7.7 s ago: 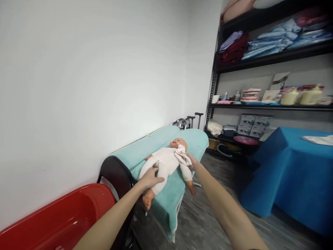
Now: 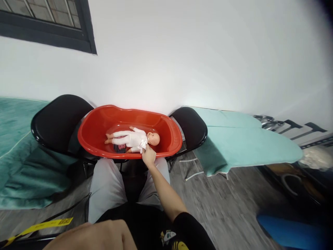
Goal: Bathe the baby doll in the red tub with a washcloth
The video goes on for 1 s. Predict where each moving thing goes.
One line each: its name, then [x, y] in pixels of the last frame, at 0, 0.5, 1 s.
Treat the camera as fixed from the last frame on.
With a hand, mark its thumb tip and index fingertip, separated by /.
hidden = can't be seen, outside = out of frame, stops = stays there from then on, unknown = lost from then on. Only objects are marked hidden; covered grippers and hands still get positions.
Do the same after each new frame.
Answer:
white printed washcloth: [143, 145] [149, 150] [142, 171]
right hand: [144, 149]/[144, 147] [155, 147]/[148, 145] [146, 162]/[136, 162]

